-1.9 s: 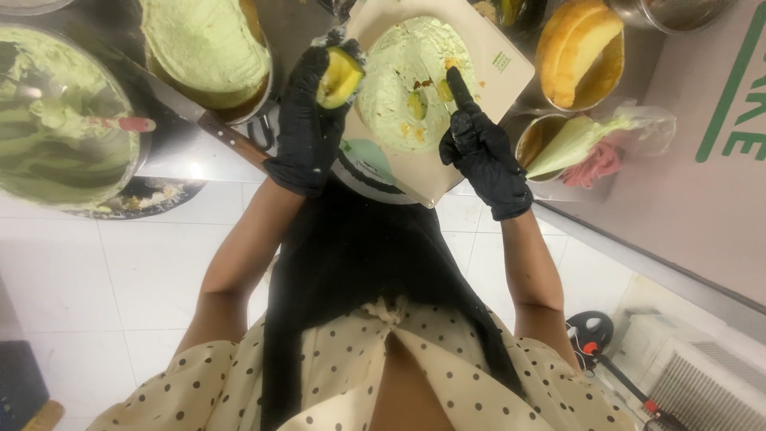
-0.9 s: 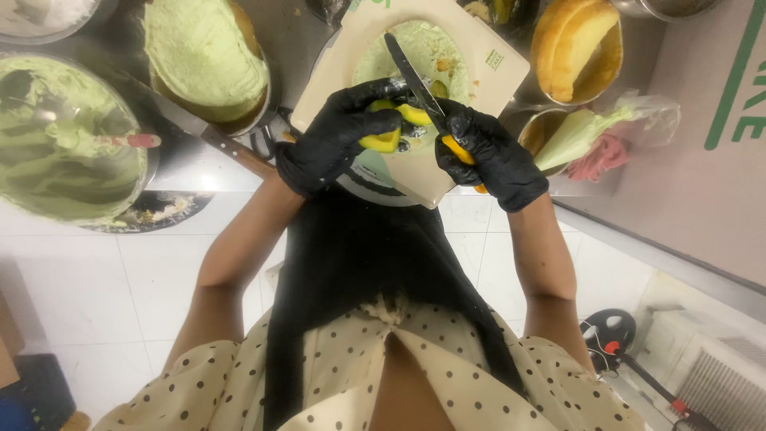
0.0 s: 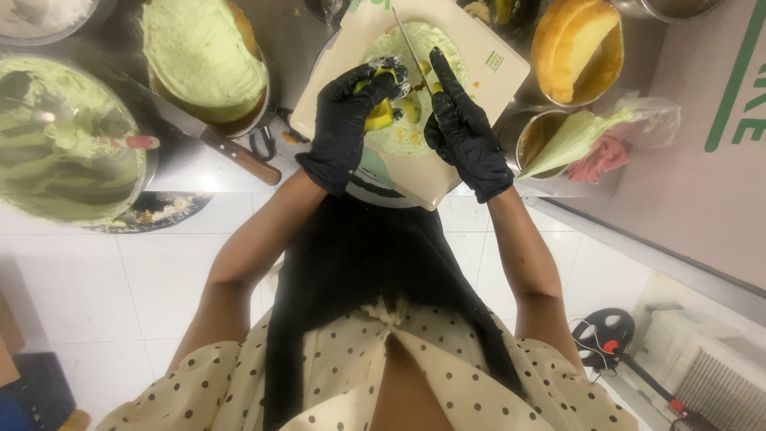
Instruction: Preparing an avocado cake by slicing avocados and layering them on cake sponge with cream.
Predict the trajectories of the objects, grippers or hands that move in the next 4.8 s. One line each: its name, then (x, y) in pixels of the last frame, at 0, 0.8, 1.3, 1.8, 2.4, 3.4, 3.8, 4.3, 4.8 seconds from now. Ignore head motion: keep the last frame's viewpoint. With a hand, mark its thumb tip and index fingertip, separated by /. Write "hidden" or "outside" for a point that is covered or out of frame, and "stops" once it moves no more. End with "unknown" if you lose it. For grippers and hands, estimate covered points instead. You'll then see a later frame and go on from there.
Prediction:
avocado half: (378, 108) (365, 123) (353, 104) (373, 112) (389, 143) (404, 156) (381, 155) (366, 163) (364, 161)
yellow-handled knife: (427, 86) (397, 100) (401, 121) (404, 145) (404, 136) (444, 145) (428, 150) (412, 144) (395, 158)
left hand: (387, 83)/(394, 73) (374, 100)/(381, 90) (381, 109)/(363, 88) (342, 78)/(383, 67) (374, 114)/(402, 93) (419, 143)/(424, 131) (383, 133)/(398, 121) (372, 142)/(379, 130) (369, 141)/(375, 120)
right hand: (439, 101)/(435, 56) (408, 117)/(399, 80) (414, 125)/(404, 91) (412, 170)/(421, 112) (421, 170)/(423, 127) (451, 164)/(451, 130) (439, 170)/(437, 130) (420, 170)/(417, 134) (398, 171)/(400, 130)

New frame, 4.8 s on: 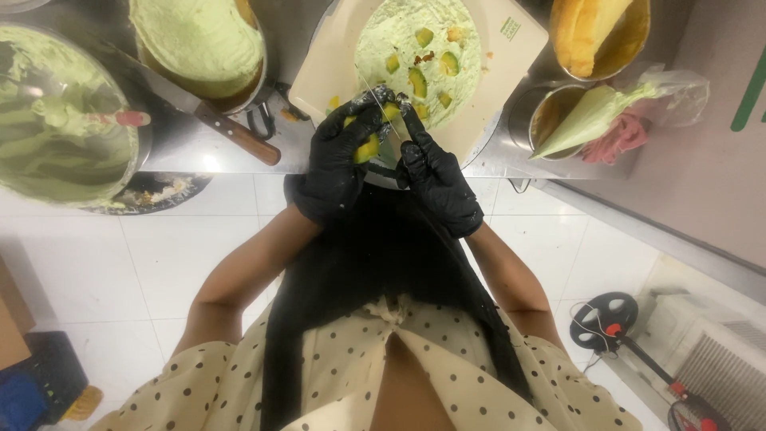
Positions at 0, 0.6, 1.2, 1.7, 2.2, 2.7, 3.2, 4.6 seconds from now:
avocado half: (366, 141) (352, 138) (378, 98) (380, 27) (368, 28) (364, 30) (404, 53) (392, 21)
yellow-handled knife: (399, 138) (413, 132) (404, 81) (435, 59) (498, 62) (442, 67) (413, 71) (460, 51)
left hand: (371, 119)/(378, 97) (365, 121)/(365, 98) (390, 75)/(391, 49) (401, 32)/(401, 12) (387, 37)/(386, 22) (371, 6)/outside (392, 36)/outside (411, 34)/(417, 18)
right hand: (401, 151)/(405, 109) (407, 140)/(412, 101) (413, 108)/(414, 60) (447, 44)/(428, 18) (515, 56)/(485, 21) (458, 88)/(445, 45) (422, 111)/(436, 59) (469, 65)/(464, 23)

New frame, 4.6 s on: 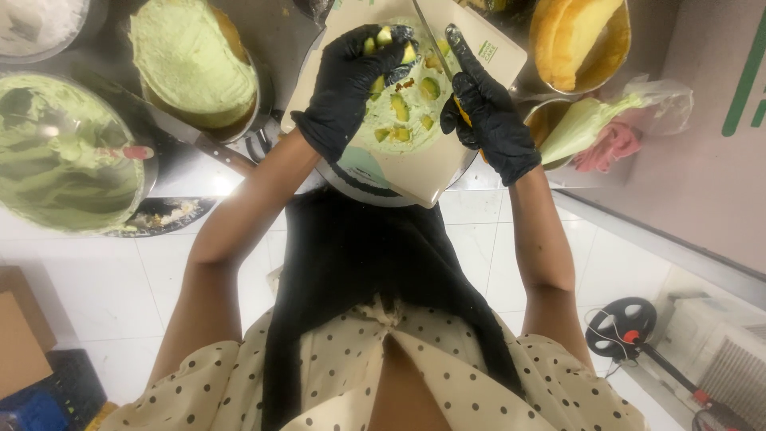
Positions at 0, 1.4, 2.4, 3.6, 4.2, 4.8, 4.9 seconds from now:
avocado half: (381, 43) (366, 69) (341, 78) (365, 92) (443, 113) (581, 137) (622, 114)
yellow-handled knife: (446, 69) (408, 63) (396, 68) (473, 113) (496, 85) (618, 118) (657, 116)
left hand: (399, 54)/(404, 40) (363, 42)/(375, 22) (339, 55)/(346, 42) (376, 100)/(387, 67) (428, 90)/(450, 55) (505, 156)/(514, 112) (499, 140)/(509, 99)
right hand: (456, 83)/(450, 43) (418, 73)/(410, 32) (408, 73)/(396, 38) (482, 123)/(462, 94) (452, 128)/(455, 110) (593, 143)/(595, 128) (631, 125)/(631, 115)

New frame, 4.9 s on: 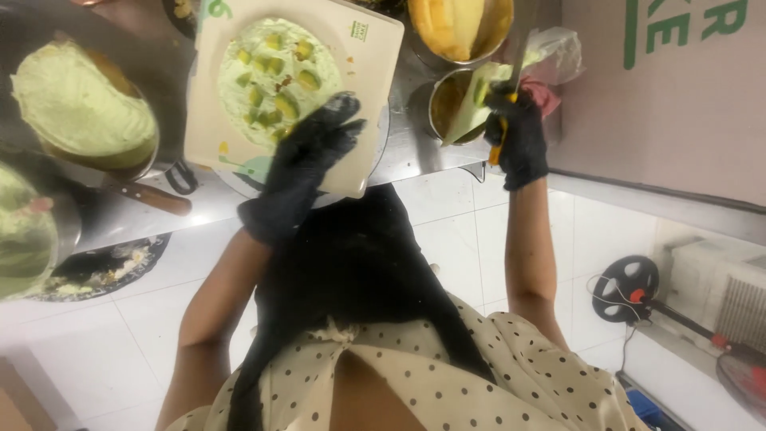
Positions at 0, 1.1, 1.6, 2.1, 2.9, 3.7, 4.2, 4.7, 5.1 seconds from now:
yellow-handled knife: (512, 86) hidden outside outside stops
sponge layer covered in green cream: (85, 102) (85, 102) (85, 102) (196, 63) (191, 61) (183, 62) (172, 63) (168, 70) (150, 52)
left hand: (344, 140)/(346, 101) (139, 114)/(132, 101) (84, 46)/(47, 30) (149, 91)/(139, 94) (103, 62)/(124, 68) (110, 58)/(129, 57) (90, 59)/(100, 47) (131, 79)/(94, 68) (109, 72)/(72, 59)
right hand: (490, 99)/(490, 91) outside outside (157, 2)/(172, 7) (118, 32)/(158, 47) (137, 37)/(139, 38) (137, 40)/(129, 37) (130, 37)/(118, 37) (105, 4)/(100, 3)

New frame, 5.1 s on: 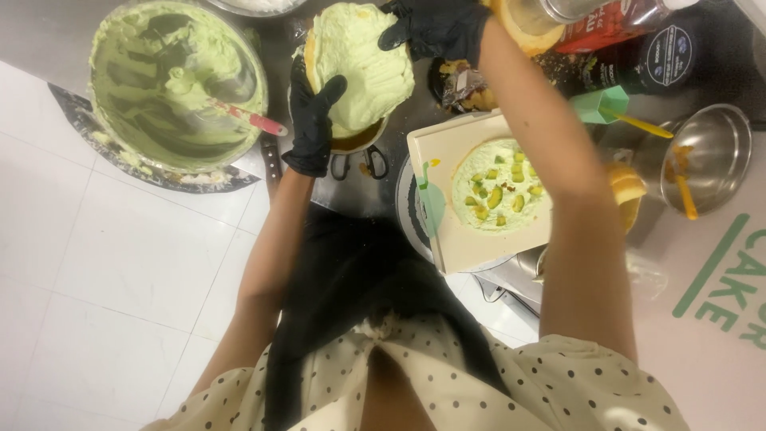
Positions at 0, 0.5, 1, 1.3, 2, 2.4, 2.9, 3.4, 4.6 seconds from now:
sponge layer covered in green cream: (358, 68) (556, 160) (591, 182) (597, 188) (573, 183) (560, 193) stops
left hand: (343, 82)/(324, 50) (501, 136)/(497, 103) (524, 151)/(520, 125) (520, 164)/(514, 153) (491, 156)/(482, 126) (481, 163)/(474, 139) (483, 178)/(484, 149) (361, 147)/(395, 117) (423, 228)/(427, 172)
right hand: (383, 42)/(376, 35) (573, 146)/(575, 144) (581, 168)/(578, 144) (573, 175)/(568, 149) (553, 171)/(560, 147) (562, 175)/(574, 151) (575, 172)/(583, 155) (623, 201)/(618, 175) (610, 297)/(643, 290)

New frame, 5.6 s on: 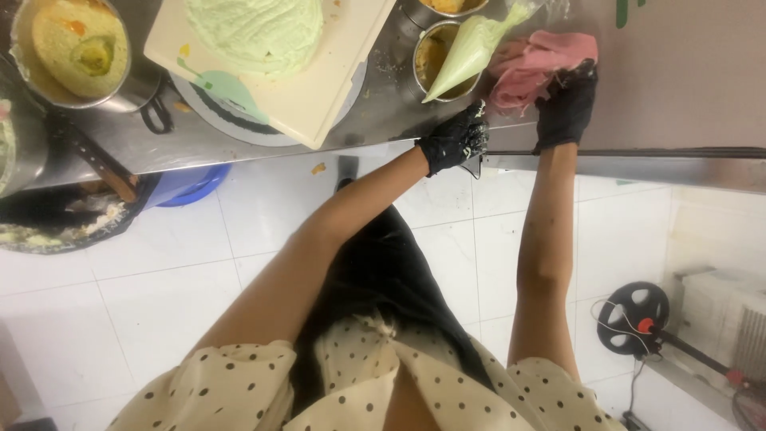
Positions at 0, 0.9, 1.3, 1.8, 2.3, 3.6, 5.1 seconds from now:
sponge layer covered in green cream: (255, 24) (255, 24) (255, 24) (255, 24) (255, 24) (227, 162) (259, 145)
square beige cake board: (269, 42) (269, 42) (269, 42) (269, 42) (269, 42) (247, 170) (265, 150)
round cake turntable: (239, 114) (239, 114) (239, 114) (239, 114) (239, 114) (144, 216) (306, 120)
wooden-handled icing spatula: (78, 141) (78, 141) (78, 141) (73, 200) (157, 249) (300, 168) (292, 178)
pink cloth: (539, 67) (480, 99) (472, 95) (484, 121) stops
left hand: (479, 105)/(478, 119) (475, 75)/(490, 95) (409, 157)/(419, 155) (136, 204)/(142, 207) (267, 241)/(271, 231) (224, 233)/(265, 217) (241, 203)/(267, 177)
right hand: (588, 69)/(573, 68) (478, 98)/(489, 81) (489, 72)/(491, 67) (405, 196)/(400, 184) (257, 236)/(251, 211) (379, 159)/(370, 156) (370, 171)/(359, 166)

